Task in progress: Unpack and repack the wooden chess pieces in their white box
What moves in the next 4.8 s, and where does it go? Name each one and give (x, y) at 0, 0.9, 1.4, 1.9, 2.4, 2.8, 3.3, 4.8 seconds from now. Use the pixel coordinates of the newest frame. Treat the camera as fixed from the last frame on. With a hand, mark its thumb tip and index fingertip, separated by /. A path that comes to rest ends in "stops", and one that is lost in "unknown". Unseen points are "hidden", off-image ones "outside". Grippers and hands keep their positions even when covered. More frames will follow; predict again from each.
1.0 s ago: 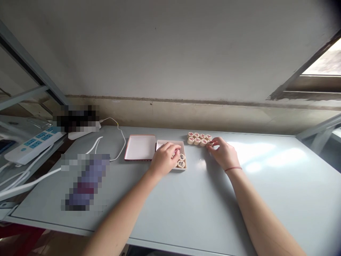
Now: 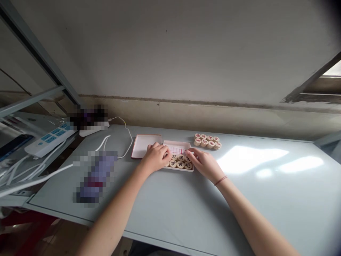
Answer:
round wooden chess piece, black character: (188, 159) (203, 150) (200, 151) hidden hidden hidden hidden hidden
round wooden chess piece, black character: hidden (170, 146) (177, 152) (185, 154) (200, 148) stops
left hand: (169, 154)/(168, 156) (173, 148)/(173, 142) (182, 156)/(181, 149) (188, 165)/(183, 154) (184, 171)/(181, 155) (184, 171)/(181, 155) (183, 170)/(180, 153) (172, 155)/(171, 158)
right hand: (187, 152)/(186, 155) (202, 152)/(200, 147) (198, 150)/(198, 149) (188, 155)/(186, 153) (200, 150)/(198, 149) (199, 151)/(199, 148) (197, 151)/(198, 149) (186, 152)/(186, 155)

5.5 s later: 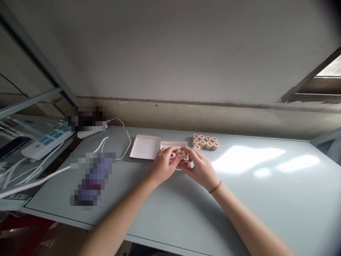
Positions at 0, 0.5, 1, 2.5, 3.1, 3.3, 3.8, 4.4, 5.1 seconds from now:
round wooden chess piece, black character: (186, 159) (201, 150) (205, 158) (203, 156) (203, 152) (204, 152) hidden hidden hidden
round wooden chess piece, black character: (174, 155) (169, 148) (170, 148) (204, 152) (204, 149) stops
round wooden chess piece, black character: hidden hidden hidden hidden hidden hidden hidden (183, 159) (197, 149)
round wooden chess piece, black character: hidden hidden hidden hidden hidden hidden hidden (176, 157) (172, 149)
left hand: (180, 154)/(181, 151) (172, 149)/(174, 144) (175, 150)/(173, 142) (177, 158)/(182, 155) (177, 158)/(182, 157) (176, 157)/(180, 156) (179, 156)/(179, 157) (180, 157)/(179, 158) (172, 148)/(172, 145)
right hand: (182, 159)/(181, 151) (200, 152)/(198, 147) (203, 159)/(206, 161) (204, 155)/(204, 153) (205, 152)/(204, 150) (206, 152)/(204, 149) (181, 158)/(183, 159) (184, 156)/(184, 161) (197, 154)/(200, 155)

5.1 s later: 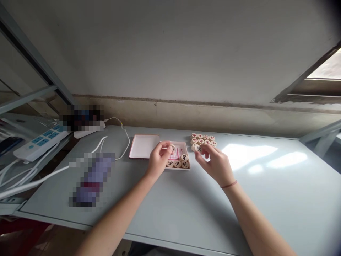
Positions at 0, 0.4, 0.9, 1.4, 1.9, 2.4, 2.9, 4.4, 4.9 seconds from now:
round wooden chess piece, black character: (197, 148) (205, 160) (211, 156) (211, 156) (208, 157) (212, 158) (210, 154) hidden hidden
round wooden chess piece, black character: (172, 149) (165, 144) (190, 163) (219, 154) (209, 154) (213, 155) (211, 150) (210, 147) (210, 147)
left hand: (172, 148)/(172, 144) (168, 146)/(165, 139) (188, 166)/(194, 158) (183, 161)/(189, 156) (177, 157)/(183, 156) (174, 154)/(179, 154) (174, 156)/(179, 157) (184, 157)/(183, 158) (190, 154)/(190, 152)
right hand: (196, 153)/(199, 154) (207, 157)/(217, 164) (184, 164)/(186, 157) (212, 153)/(211, 151) (205, 153)/(203, 150) (212, 157)/(211, 152) (209, 152)/(215, 155) (189, 158)/(186, 155) (191, 160)/(189, 152)

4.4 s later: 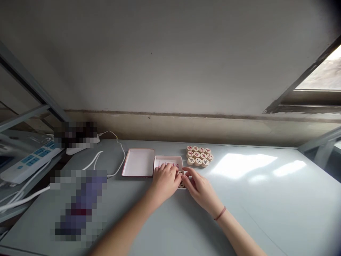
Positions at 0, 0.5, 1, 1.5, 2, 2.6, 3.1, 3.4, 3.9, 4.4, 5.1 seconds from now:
round wooden chess piece, black character: (184, 175) (190, 176) (215, 172) (210, 170) (210, 170) (210, 170) (212, 170) (212, 169) hidden hidden hidden
round wooden chess piece, black character: hidden (184, 171) (164, 158) (188, 176) (218, 167) (213, 168) (213, 166) (213, 165) stops
left hand: (179, 174)/(178, 174) (184, 173)/(185, 171) (166, 161)/(168, 155) (187, 180)/(191, 167) (187, 182)/(192, 177) (185, 181)/(191, 179) (185, 181)/(191, 180) (185, 182)/(191, 181) (168, 184)/(168, 170) (164, 191)/(161, 181) (182, 183)/(180, 181)
right hand: (184, 177)/(181, 171) (185, 179)/(183, 170) (212, 171)/(214, 172) (185, 180)/(185, 171) (215, 169)/(218, 165) (210, 169)/(214, 169) (212, 169)/(214, 167) (212, 168)/(213, 166) (196, 169)/(192, 167) (182, 167)/(185, 177) (180, 182)/(177, 175)

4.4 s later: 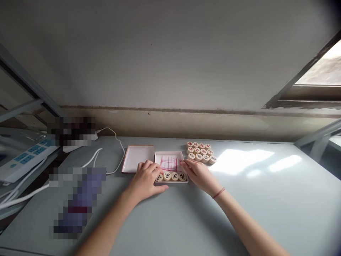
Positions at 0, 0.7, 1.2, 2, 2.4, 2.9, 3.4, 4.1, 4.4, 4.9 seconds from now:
round wooden chess piece, black character: hidden (186, 175) (189, 164) (190, 165) (190, 168) (191, 169) (191, 168) (191, 167) hidden hidden
round wooden chess piece, black character: hidden (181, 175) (170, 168) (197, 163) (192, 166) stops
left hand: (165, 186)/(162, 177) (184, 178)/(182, 176) (171, 171)/(172, 166) (178, 181)/(176, 165) (178, 183)/(175, 167) (176, 184)/(175, 172) (176, 184)/(174, 167) (169, 174)/(169, 173) (172, 178)/(168, 176) (179, 179)/(177, 176)
right hand: (183, 162)/(186, 172) (182, 177)/(179, 170) (193, 167)/(192, 168) (193, 165)/(193, 160) (190, 167)/(187, 162) (192, 168)/(191, 163) (193, 167)/(192, 163) (193, 168)/(192, 163) (188, 173)/(186, 168) (178, 183)/(176, 176)

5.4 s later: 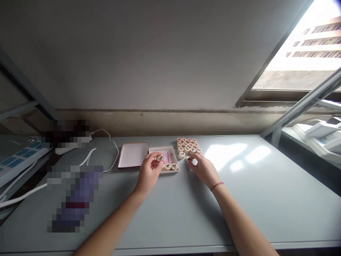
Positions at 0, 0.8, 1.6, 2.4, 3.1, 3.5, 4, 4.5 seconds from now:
round wooden chess piece, black character: (159, 159) (192, 157) (189, 155) stops
round wooden chess piece, black character: hidden hidden hidden hidden (174, 167) (196, 159) (195, 165) (194, 164)
round wooden chess piece, black character: hidden hidden hidden hidden (169, 165) (161, 161) (161, 161) (168, 171)
left hand: (162, 161)/(162, 156) (168, 169)/(173, 164) (165, 167)/(170, 164) (172, 169)/(171, 167) (174, 166)/(174, 161) (166, 163)/(167, 159) (165, 158)/(167, 158) (164, 158)/(171, 160)
right hand: (190, 160)/(190, 161) (191, 159)/(192, 159) (190, 159)/(189, 156) (176, 164)/(173, 166) (173, 170)/(171, 164) (194, 159)/(195, 158) (192, 162)/(192, 159) (169, 179)/(165, 173)

